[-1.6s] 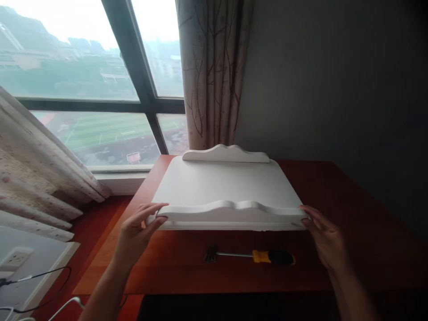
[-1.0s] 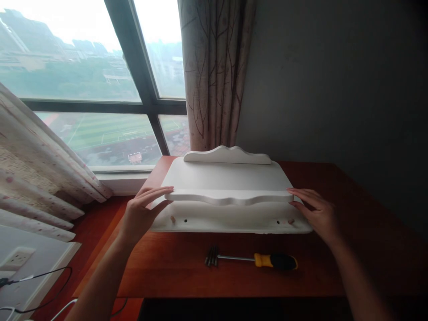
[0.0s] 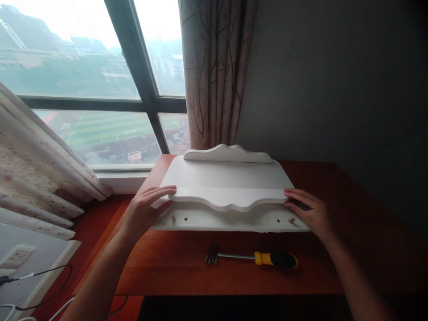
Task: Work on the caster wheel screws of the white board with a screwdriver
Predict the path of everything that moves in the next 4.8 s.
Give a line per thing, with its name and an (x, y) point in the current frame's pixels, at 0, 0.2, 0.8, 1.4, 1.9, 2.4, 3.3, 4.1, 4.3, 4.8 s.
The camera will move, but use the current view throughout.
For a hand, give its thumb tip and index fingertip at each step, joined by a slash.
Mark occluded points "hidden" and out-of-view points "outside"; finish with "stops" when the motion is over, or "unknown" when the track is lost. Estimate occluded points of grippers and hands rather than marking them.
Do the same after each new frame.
white scalloped wooden rail: (228, 198) (229, 199) (193, 178) stops
white scalloped wooden rail: (228, 155) (228, 155) (228, 155) (227, 154) (228, 145) (228, 161) (200, 156) stops
white board with dowels: (229, 185) (229, 185) (229, 185) (229, 185) (229, 185) (229, 185) (229, 185) (211, 179) (199, 173) (195, 173)
left hand: (173, 201)/(175, 192) (173, 202)/(175, 193) (180, 165)/(178, 160) (191, 156)/(189, 154) (189, 144)/(188, 142) (186, 162)/(186, 158) (174, 171)/(172, 163) (154, 177)/(152, 173) (144, 171)/(143, 170) (126, 171)/(125, 172)
right hand: (286, 202)/(284, 195) (286, 203)/(284, 197) (282, 170)/(281, 167) (266, 157)/(266, 154) (272, 150)/(271, 147) (272, 166)/(270, 162) (289, 175)/(285, 171) (273, 187)/(273, 182) (258, 180)/(258, 175) (262, 188)/(261, 182)

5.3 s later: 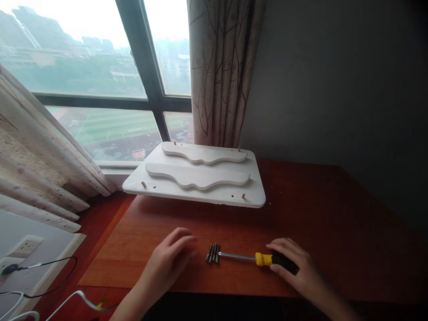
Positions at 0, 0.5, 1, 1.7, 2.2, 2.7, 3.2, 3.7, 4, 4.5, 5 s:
yellow and black screwdriver: (261, 259) (261, 260) (260, 258) (235, 244) (195, 223) stops
bunch of dark metal screws: (213, 253) (214, 254) (214, 255) (193, 239) (157, 220) (155, 216) stops
left hand: (192, 248)/(196, 244) (210, 260)/(213, 250) (216, 263)/(218, 251) (196, 242)/(197, 236) (161, 224)/(160, 217) (161, 219)/(159, 211) (188, 244)/(186, 250) (234, 256)/(224, 276) stops
right hand: (273, 264)/(266, 249) (271, 264)/(264, 258) (269, 262)/(262, 255) (242, 249)/(236, 243) (198, 227)/(197, 224) (195, 224)/(194, 221) (234, 240)/(237, 257) (231, 259)/(239, 280) stops

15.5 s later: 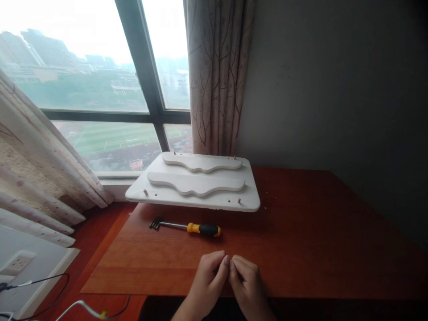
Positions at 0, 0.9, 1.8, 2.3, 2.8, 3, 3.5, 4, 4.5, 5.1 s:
white board with dowels: (197, 178) (197, 178) (197, 178) (197, 178) (197, 178) (197, 178) (197, 178) (197, 180) (203, 182) (228, 197)
yellow and black screwdriver: (191, 228) (191, 228) (191, 228) (191, 228) (192, 229) (199, 234) (243, 261) stops
bunch of dark metal screws: (156, 224) (156, 224) (156, 224) (156, 224) (156, 223) (163, 228) (199, 261) (196, 263) stops
left hand: (229, 258)/(220, 277) (230, 257)/(221, 278) (229, 257)/(220, 276) (205, 245)/(204, 255) (159, 229)/(159, 224) (164, 233)/(164, 230) (197, 268)/(203, 268) (141, 194)/(139, 189) (150, 196)/(151, 196) (173, 224)/(175, 224)
right hand: (231, 262)/(235, 284) (231, 262)/(234, 284) (231, 262)/(234, 283) (228, 250)/(228, 266) (206, 238)/(197, 230) (215, 244)/(204, 237) (263, 266)/(250, 262) (242, 204)/(239, 200) (245, 202)/(245, 208) (287, 225)/(285, 230)

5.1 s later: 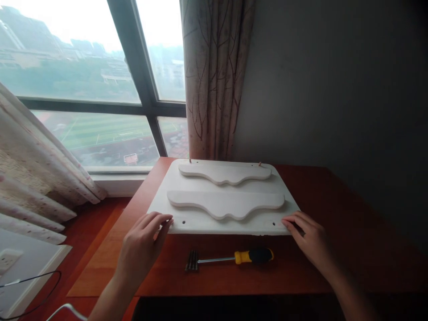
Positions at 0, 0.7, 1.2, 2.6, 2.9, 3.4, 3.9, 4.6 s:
white scalloped wooden rail: (225, 174) (225, 174) (227, 176) (228, 155) (227, 157) (227, 159) stops
left hand: (170, 223)/(171, 222) (170, 196)/(168, 193) (187, 178)/(187, 173) (192, 158)/(190, 155) (193, 159)/(191, 156) (192, 161)/(189, 158) stops
right hand: (286, 221)/(284, 227) (288, 196)/(284, 192) (265, 179)/(263, 171) (266, 156)/(262, 154) (266, 159)/(261, 156) (264, 160)/(260, 158) stops

